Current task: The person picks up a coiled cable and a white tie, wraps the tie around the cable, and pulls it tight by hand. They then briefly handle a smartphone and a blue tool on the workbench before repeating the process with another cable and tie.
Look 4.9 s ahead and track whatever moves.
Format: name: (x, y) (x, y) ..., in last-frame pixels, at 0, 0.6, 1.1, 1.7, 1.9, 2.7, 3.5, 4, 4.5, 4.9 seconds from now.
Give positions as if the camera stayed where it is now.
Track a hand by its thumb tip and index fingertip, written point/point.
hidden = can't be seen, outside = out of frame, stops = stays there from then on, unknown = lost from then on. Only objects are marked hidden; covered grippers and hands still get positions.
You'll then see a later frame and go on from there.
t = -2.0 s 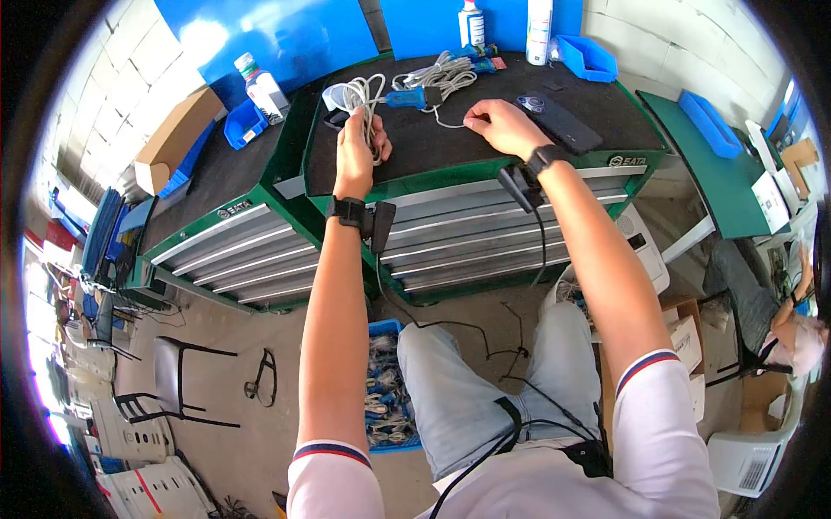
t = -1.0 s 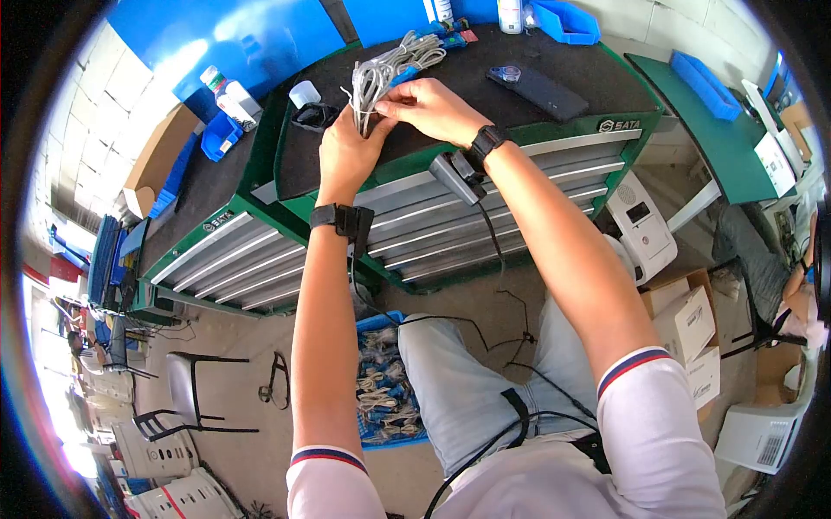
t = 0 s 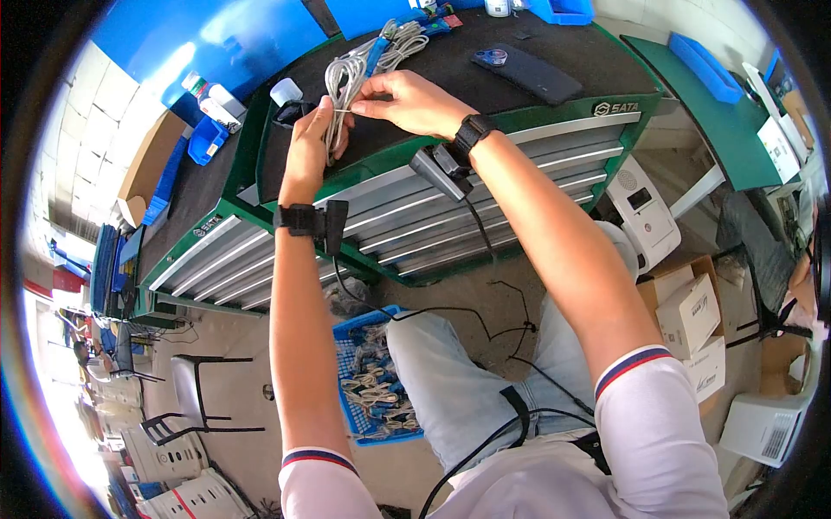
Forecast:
left hand: (324, 97)/(349, 124) (330, 95)/(348, 128) (335, 91)/(357, 116) (333, 91)/(359, 99) (339, 91)/(361, 108) (346, 99)/(351, 111) (363, 103)/(360, 108) (359, 118)/(357, 110) (366, 118)/(351, 97) (355, 115)/(347, 95)

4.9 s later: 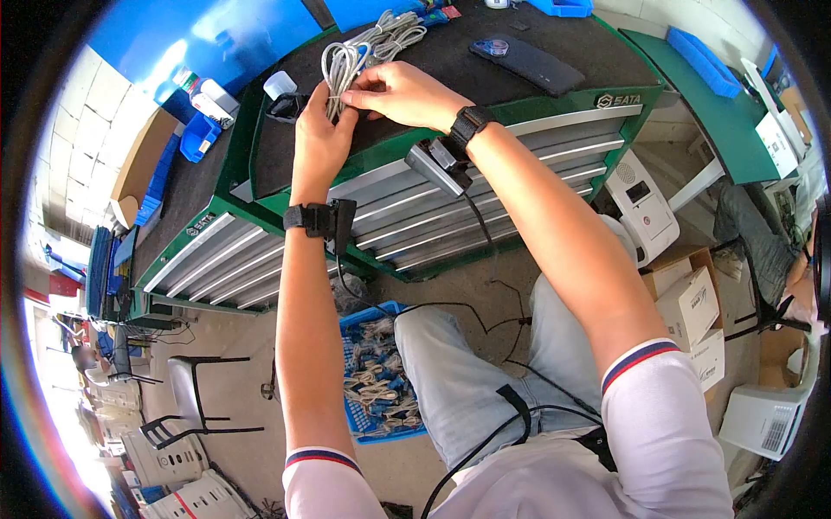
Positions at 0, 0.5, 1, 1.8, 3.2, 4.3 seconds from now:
coiled light grey cable with blue connector: (339, 80) (340, 82) (343, 79) (339, 82) (338, 87) (331, 96)
left hand: (353, 106)/(344, 85) (349, 113)/(355, 81) (356, 111)/(364, 95) (352, 108)/(351, 116) (342, 90)/(360, 86) (336, 94)/(344, 100)

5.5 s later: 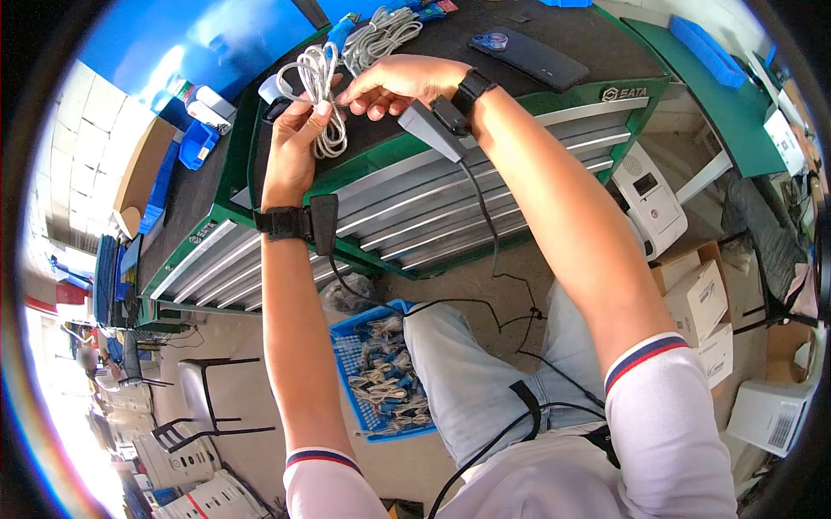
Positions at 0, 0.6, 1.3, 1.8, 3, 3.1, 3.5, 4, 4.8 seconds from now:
coiled light grey cable with blue connector: (322, 96) (321, 100) (326, 95) (322, 94) (349, 82) (363, 84) (679, 196) (704, 315) hidden
left hand: (327, 102)/(335, 82) (322, 97)/(334, 107) (331, 97)/(340, 90) (326, 97)/(334, 78) (297, 97)/(331, 87) (292, 97)/(330, 87) (315, 98)/(334, 91) (317, 99)/(325, 94) (333, 103)/(346, 104)
right hand: (335, 97)/(350, 113) (341, 103)/(342, 101) (341, 99)/(340, 104) (333, 93)/(350, 115) (335, 86)/(350, 102) (351, 88)/(351, 98) (696, 194)/(672, 176) (694, 316)/(691, 321) (636, 227)/(631, 210)

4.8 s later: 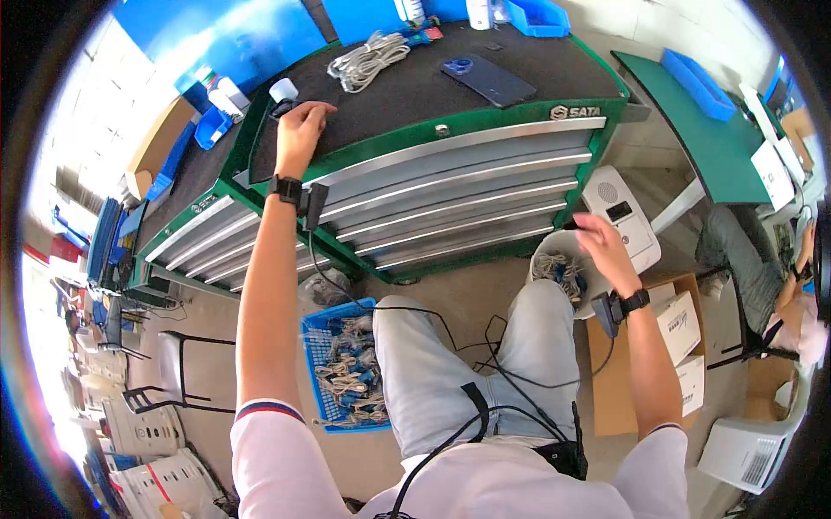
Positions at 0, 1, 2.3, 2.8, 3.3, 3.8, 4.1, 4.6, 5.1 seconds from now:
coiled grey cable with blue connector: (373, 67) (366, 71) (348, 88) (349, 86) (348, 86) (338, 93) (337, 99) (342, 92) (349, 98)
smartphone in dark flip case: (488, 79) (488, 79) (424, 74) (430, 92) (461, 62) (474, 72) (467, 75) stops
left hand: (322, 108)/(332, 111) (342, 101)/(329, 91) (329, 103)/(331, 110) (328, 102)/(326, 112) (328, 103)/(330, 110) (319, 106)/(326, 109) (310, 109)/(317, 107) (319, 106)/(320, 93) (327, 103)/(333, 103)
right hand: (580, 236)/(578, 221) (354, 99)/(368, 74) (445, 142)/(445, 75) (477, 85)/(435, 94) (459, 83)/(491, 55) (476, 94)/(499, 66) (369, 110)/(377, 69) (357, 91)/(360, 87) (363, 84)/(360, 85)

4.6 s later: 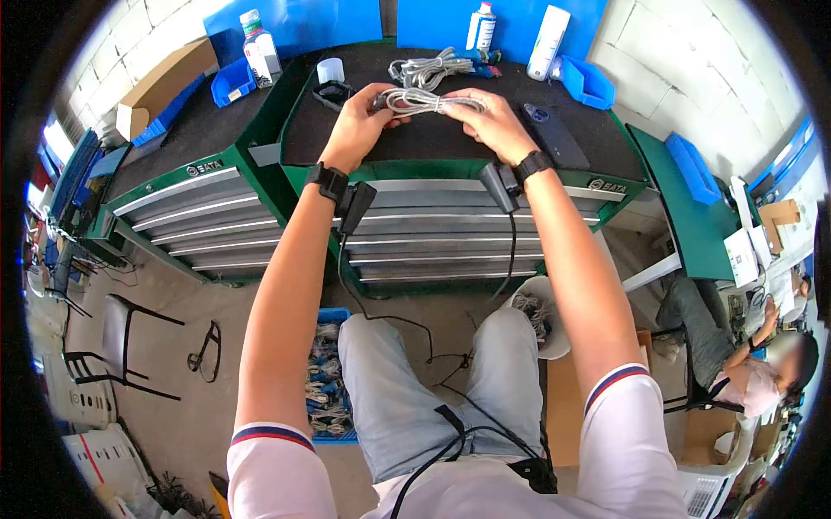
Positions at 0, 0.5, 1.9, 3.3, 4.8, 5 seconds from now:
coiled grey cable with blue connector: (426, 103) (432, 111) (450, 106) (444, 108) (434, 99) (433, 97)
left hand: (397, 108)/(401, 94) (411, 108)/(409, 109) (414, 102)/(419, 106) (431, 117)/(421, 128) (416, 102)/(410, 119) (416, 101)/(409, 117)

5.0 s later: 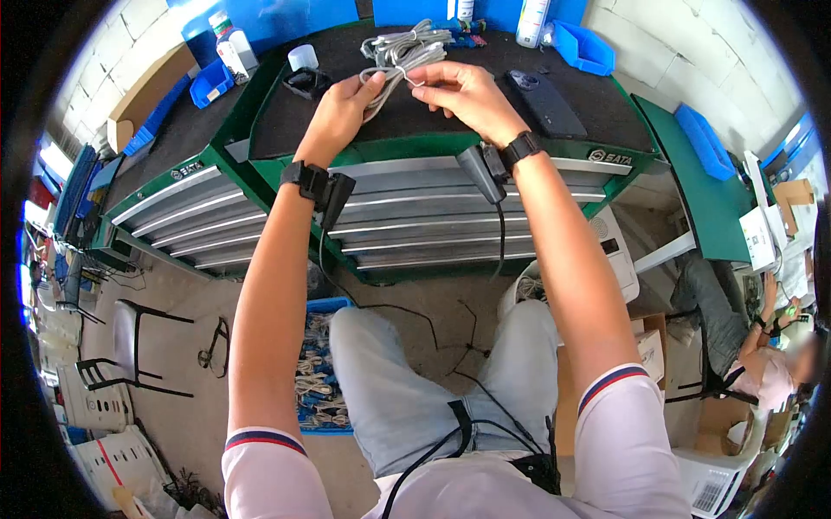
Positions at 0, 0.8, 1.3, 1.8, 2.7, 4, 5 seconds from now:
left hand: (379, 75)/(377, 94) (383, 79)/(375, 102) (406, 107)/(388, 99) (390, 89)/(386, 112) (381, 87)/(396, 100) (381, 89)/(396, 96) (385, 90)/(391, 94)

